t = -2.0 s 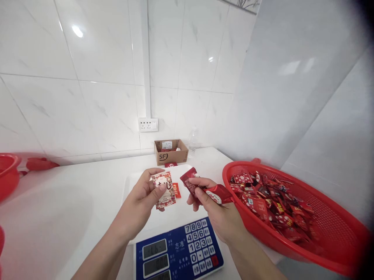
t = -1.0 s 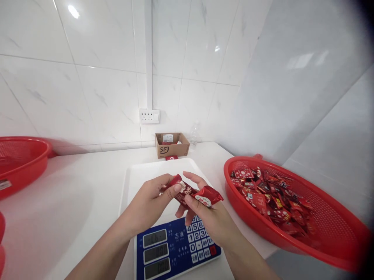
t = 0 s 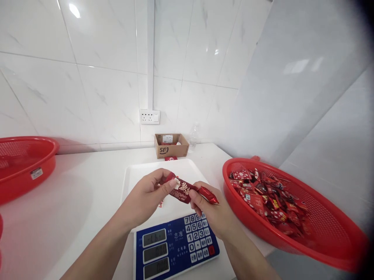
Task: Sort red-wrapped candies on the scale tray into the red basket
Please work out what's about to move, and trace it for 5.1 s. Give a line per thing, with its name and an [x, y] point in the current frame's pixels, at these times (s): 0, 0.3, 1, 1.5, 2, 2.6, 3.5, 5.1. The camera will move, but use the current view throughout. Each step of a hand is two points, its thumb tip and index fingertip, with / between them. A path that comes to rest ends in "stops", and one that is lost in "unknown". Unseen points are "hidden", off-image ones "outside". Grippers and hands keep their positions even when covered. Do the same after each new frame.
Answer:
dark red candy packet with white emblem: [181, 189] [178, 192] [170, 204] [168, 207] stops
red candy packet with white oval label: [208, 195] [208, 197] [189, 210] [183, 195] [182, 191] [186, 193] [178, 199] [185, 181]
left hand: [178, 177]/[178, 187] [173, 176]/[172, 189] [165, 172]/[165, 172] [178, 186]/[179, 184] [181, 188]/[185, 190] [183, 183]/[177, 201] [165, 168]/[163, 181] [165, 169]/[164, 185]
right hand: [189, 189]/[191, 203] [188, 189]/[194, 204] [183, 207]/[175, 206] [177, 196]/[173, 190] [197, 179]/[182, 213] [191, 193]/[189, 204] [171, 209]/[169, 184] unknown

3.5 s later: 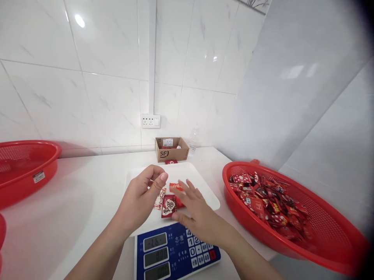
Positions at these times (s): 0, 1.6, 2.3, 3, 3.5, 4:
red candy packet with white oval label: [179, 201] [187, 182] stops
dark red and black candy packet: hidden hidden hidden [182, 174] [187, 178] [191, 192]
red and yellow candy packet: hidden hidden hidden [192, 180] [199, 181] [199, 192]
left hand: [167, 171]/[164, 184] [166, 172]/[166, 188] [175, 180]/[172, 193] [184, 179]/[182, 173] [178, 177]/[173, 175] [181, 176]/[176, 188]

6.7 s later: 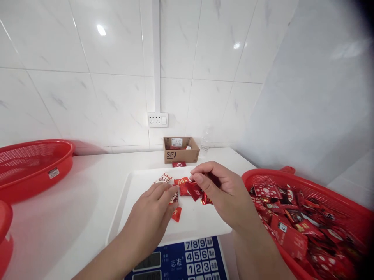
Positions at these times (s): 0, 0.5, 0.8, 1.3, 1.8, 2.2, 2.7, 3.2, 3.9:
dark red and black candy packet: [194, 190] [177, 198] [179, 195] [178, 190] [174, 190] [173, 186] [180, 212] [176, 220] [148, 189]
red and yellow candy packet: [206, 198] [191, 205] [195, 202] [195, 206] [187, 211] [198, 184] [177, 193] [175, 196] [192, 186]
left hand: [172, 202]/[180, 191] [174, 192]/[177, 209] [172, 193]/[181, 199] [174, 195]/[182, 201] [173, 193]/[177, 208] [169, 188]/[168, 205] [179, 199]/[182, 198] [174, 197]/[174, 210] [160, 184]/[155, 190]
right hand: [194, 173]/[192, 179] [176, 185]/[172, 171] [181, 181]/[176, 164] [173, 192]/[178, 200] [169, 190]/[172, 201] [200, 163]/[196, 161] [184, 179]/[178, 161] [172, 193]/[179, 203] [181, 184]/[197, 194]

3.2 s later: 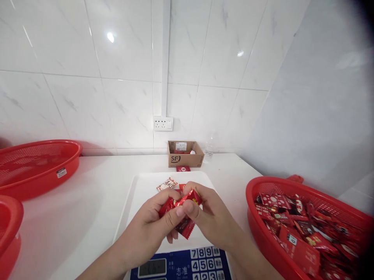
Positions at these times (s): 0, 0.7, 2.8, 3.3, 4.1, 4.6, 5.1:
dark red and black candy packet: [185, 226] [155, 192] [174, 203] [174, 203] [174, 203] [176, 207] [114, 180]
red and yellow candy packet: [186, 201] [200, 191] [213, 226] stops
red plastic basket: [9, 231] [9, 231] [9, 231] [42, 221] [75, 211] [72, 209] [72, 209]
left hand: [184, 202]/[183, 214] [168, 188]/[162, 194] [116, 187]/[113, 168] unknown
right hand: [183, 198]/[188, 208] [188, 188]/[204, 199] [207, 187]/[197, 182] [199, 190]/[192, 189] [199, 191]/[192, 190] [197, 190]/[190, 190] [202, 186]/[195, 184]

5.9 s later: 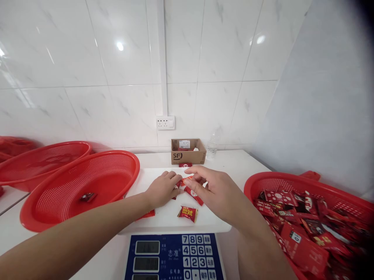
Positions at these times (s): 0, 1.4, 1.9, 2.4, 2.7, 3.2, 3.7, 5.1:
red and yellow candy packet: [188, 213] [193, 207] [166, 186] [146, 171] [137, 164] hidden hidden [51, 206]
red plastic basket: [82, 191] [82, 191] [82, 191] [82, 191] [82, 191] [84, 188] [90, 179] [90, 179]
left hand: [182, 189]/[182, 185] [201, 218]/[196, 180] unknown
right hand: [187, 178]/[183, 178] [190, 175]/[185, 174] [191, 176]/[185, 173] [190, 177]/[184, 176] [187, 178]/[183, 175] [173, 192]/[170, 188] [262, 220]/[254, 214] [298, 240]/[296, 229]

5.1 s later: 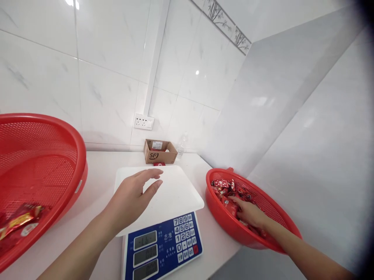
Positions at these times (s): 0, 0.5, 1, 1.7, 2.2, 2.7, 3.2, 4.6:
red polka-dot candy packet: hidden hidden [167, 189] [176, 180] [171, 184] [163, 186] [160, 182] [169, 185]
red candy packet with round logo: hidden [235, 194] [160, 179] [155, 176] [156, 178] [162, 182] [169, 187] [156, 202]
small red and gold candy packet: hidden hidden [158, 175] [149, 169] [154, 170] [167, 178] [179, 185] [169, 196]
left hand: [161, 179]/[163, 175] [170, 185]/[171, 180] [169, 175]/[169, 171] [157, 168]/[157, 172] [162, 171]/[163, 176] [170, 186]/[167, 180] [171, 185]/[164, 174] [157, 186]/[155, 195]
right hand: [231, 205]/[229, 200] [231, 181]/[230, 178] [166, 172]/[161, 167] [174, 180]/[177, 167] [167, 182]/[168, 177] [167, 186]/[163, 190] [178, 175]/[176, 188] [172, 205]/[169, 212]

